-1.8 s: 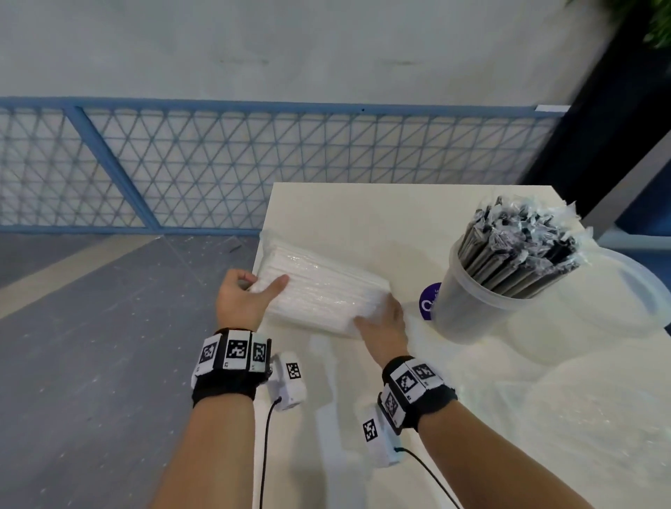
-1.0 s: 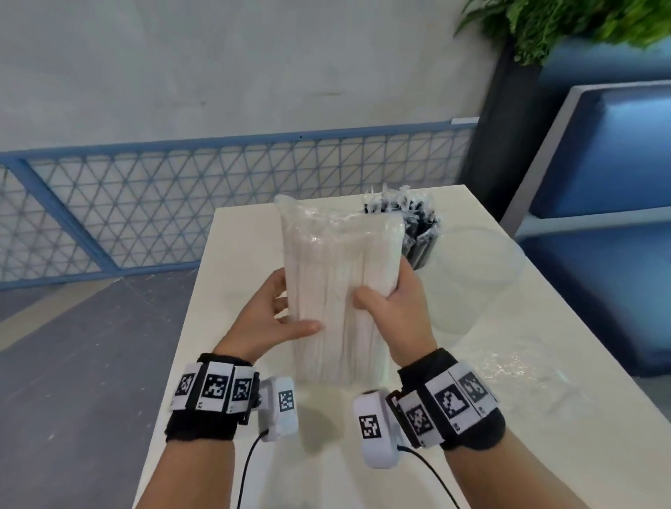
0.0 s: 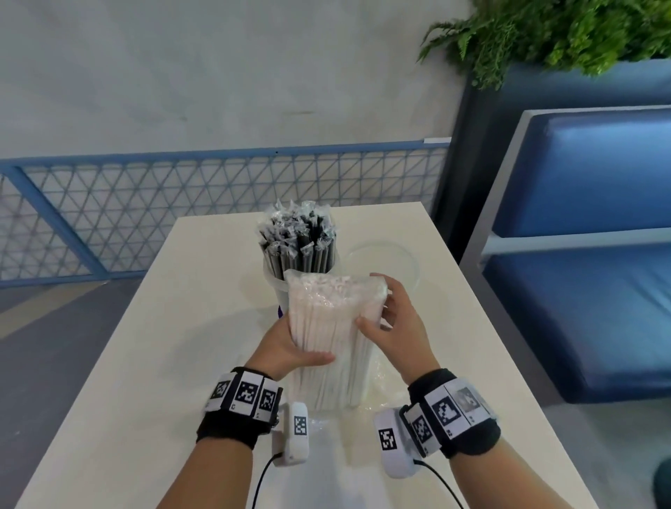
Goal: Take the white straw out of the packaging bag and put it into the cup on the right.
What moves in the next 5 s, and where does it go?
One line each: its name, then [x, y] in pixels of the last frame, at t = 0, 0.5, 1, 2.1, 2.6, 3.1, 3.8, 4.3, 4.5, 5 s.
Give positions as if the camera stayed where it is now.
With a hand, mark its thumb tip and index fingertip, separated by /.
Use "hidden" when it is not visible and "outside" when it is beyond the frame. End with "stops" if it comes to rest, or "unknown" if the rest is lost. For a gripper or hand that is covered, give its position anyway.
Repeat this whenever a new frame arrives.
clear plastic bag of white straws: [332, 338] [310, 333] [309, 335] [313, 335] [313, 336] [311, 332] [303, 334] [299, 326] [300, 325] [304, 319]
bunch of white wrapped straws: hidden hidden hidden hidden hidden hidden [309, 267] [290, 236] [296, 218] [378, 188]
left hand: [338, 360]/[322, 313] [318, 339]/[293, 291] [321, 336]/[292, 292] [324, 344]/[297, 296] [328, 353]/[301, 289] [326, 339]/[301, 288] [329, 335]/[298, 279] [314, 331]/[284, 281] [314, 327]/[285, 279] [317, 321]/[289, 279]
right hand: [356, 319]/[367, 280] [340, 291]/[358, 268] [345, 280]/[343, 280] [327, 260]/[306, 257] [326, 297]/[303, 275] [319, 267]/[318, 269] [294, 267]/[316, 255] [319, 207]/[318, 231] [331, 186]/[328, 205] [392, 171]/[387, 181]

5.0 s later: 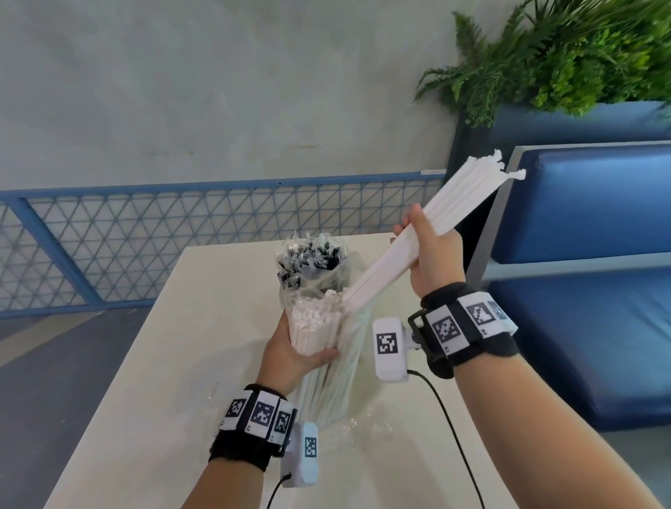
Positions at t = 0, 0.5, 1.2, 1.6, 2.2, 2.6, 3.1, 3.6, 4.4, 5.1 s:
clear plastic bag of white straws: [325, 351] [321, 349] [323, 346] [323, 349] [325, 355] [317, 359] stops
bunch of white wrapped straws: [425, 231] [483, 223] [487, 211] [397, 301] [397, 301] [397, 301] [397, 301] [397, 301] [397, 301] hidden
bunch of white wrapped straws: hidden hidden hidden hidden hidden hidden hidden hidden [345, 318] [380, 276]
left hand: [339, 352]/[309, 310] [330, 349]/[304, 311] [332, 348]/[305, 310] [333, 351]/[306, 311] [338, 365]/[311, 320] [325, 368]/[304, 321] [322, 367]/[298, 320] [321, 361]/[300, 313] [334, 355]/[303, 308] [328, 356]/[305, 321]
right hand: [412, 208]/[409, 217] [476, 197]/[474, 203] [458, 201]/[469, 201] [390, 233]/[395, 229] [349, 332]/[342, 276] [333, 341]/[346, 302] [319, 336]/[338, 298] [321, 339]/[341, 299] [321, 315]/[335, 291] [363, 256]/[366, 252]

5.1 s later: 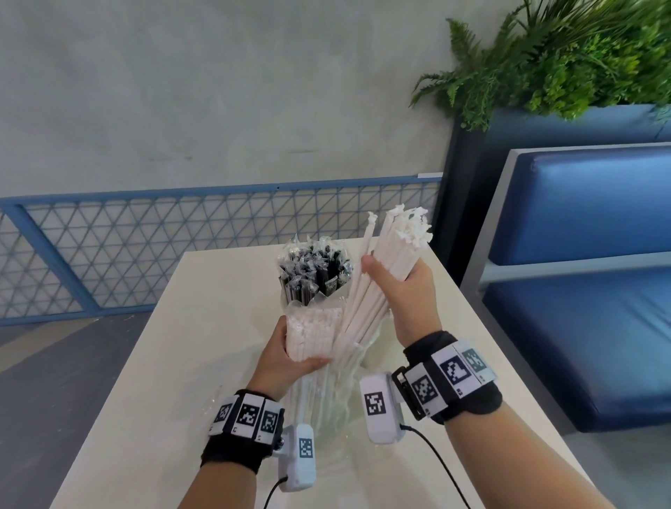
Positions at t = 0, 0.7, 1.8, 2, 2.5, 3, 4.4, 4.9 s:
clear plastic bag of white straws: [320, 365] [313, 363] [311, 357] [310, 357] [313, 358] [313, 359] [312, 367] [306, 366]
bunch of white wrapped straws: [382, 278] [422, 244] [509, 206] [495, 197] [396, 288] [385, 300] hidden hidden
left hand: [331, 359]/[307, 324] [320, 355]/[296, 315] [309, 347]/[290, 317] [309, 348]/[290, 317] [316, 348]/[291, 317] [312, 349]/[290, 316] [320, 359]/[301, 320] [319, 351]/[298, 319]
right hand: [364, 259]/[367, 255] [404, 225]/[404, 230] [500, 186]/[509, 188] [469, 181]/[485, 182] [390, 255]/[391, 252] [369, 316]/[389, 273] [308, 342]/[333, 344] [326, 291]/[334, 276]

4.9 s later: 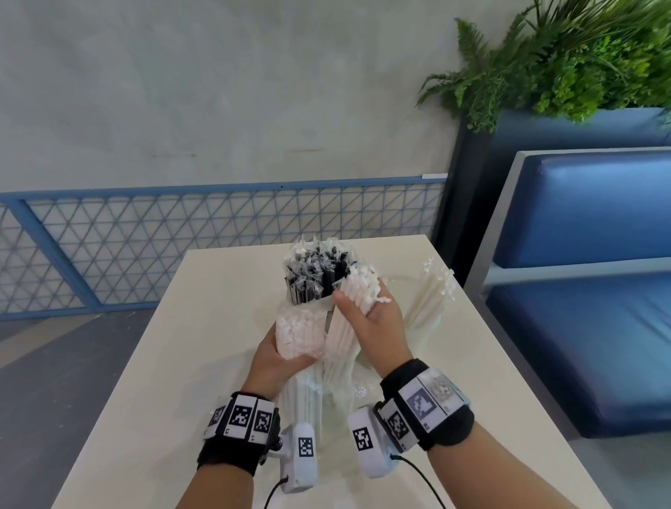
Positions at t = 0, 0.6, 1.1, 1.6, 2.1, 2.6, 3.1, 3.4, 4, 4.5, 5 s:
bunch of white wrapped straws: [349, 317] [381, 297] [443, 271] [484, 249] [536, 202] [472, 197] [417, 265] [406, 285] hidden hidden hidden
left hand: [326, 355]/[305, 321] [325, 360]/[308, 326] [321, 350]/[299, 326] [311, 351]/[300, 329] [311, 351]/[300, 328] [311, 353]/[300, 328] [316, 353]/[300, 328] [318, 355]/[302, 328] [316, 355]/[298, 328] [328, 364]/[311, 328] [328, 368]/[314, 327]
right hand: [335, 294]/[343, 279] [357, 281]/[356, 288] [455, 238]/[448, 245] [503, 213]/[500, 224] [528, 166]/[541, 178] [448, 179]/[448, 190] [399, 247]/[414, 231] [400, 263]/[391, 263] [350, 305]/[346, 303] [315, 338]/[319, 303] [316, 347]/[322, 322]

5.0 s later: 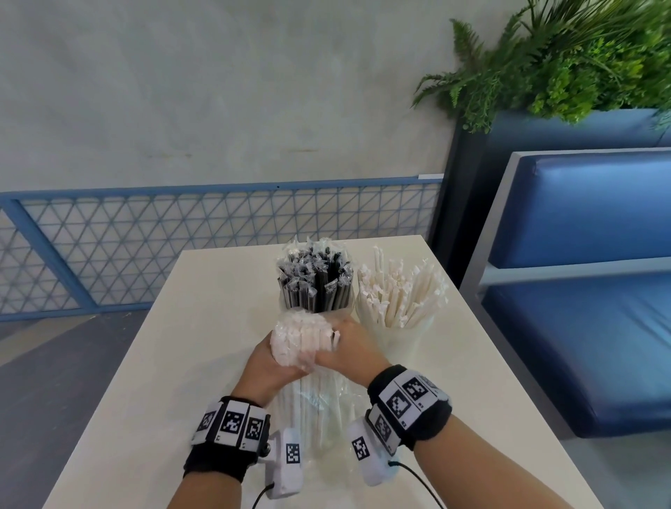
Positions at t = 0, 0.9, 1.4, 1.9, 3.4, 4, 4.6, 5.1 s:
bunch of white wrapped straws: hidden [368, 300] [395, 293] [433, 285] hidden hidden hidden hidden
left hand: [320, 369]/[307, 327] [313, 352]/[301, 335] [319, 352]/[307, 334] [309, 347]/[298, 335] [310, 350]/[298, 333] [313, 353]/[300, 336] [317, 367]/[303, 334] [325, 380]/[317, 347]
right hand: [308, 347]/[314, 322] [379, 253]/[368, 280] [404, 256]/[396, 272] [468, 243]/[454, 254] [394, 272]/[380, 264] [344, 328]/[338, 321] [308, 349]/[312, 326] [295, 358]/[299, 345]

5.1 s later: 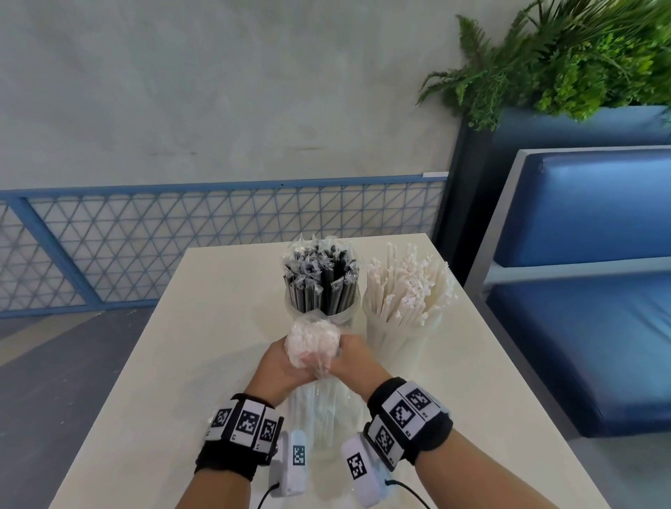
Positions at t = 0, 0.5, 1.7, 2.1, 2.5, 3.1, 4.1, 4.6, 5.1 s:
bunch of white wrapped straws: hidden hidden [350, 348] [385, 304] [421, 286] [438, 254] hidden hidden hidden
left hand: [331, 378]/[323, 345] [331, 380]/[326, 347] [322, 362]/[318, 358] [318, 353]/[317, 343] [312, 346]/[305, 337] [306, 345]/[304, 341] [320, 342]/[315, 336] [347, 378]/[339, 329] [351, 377]/[345, 332]
right hand: [301, 356]/[305, 343] [304, 357]/[309, 340] [327, 325]/[339, 299] [406, 256]/[406, 259] [466, 236]/[463, 240] [448, 202]/[446, 203] [420, 271]/[423, 248] [315, 350]/[317, 326] [333, 318]/[326, 321]

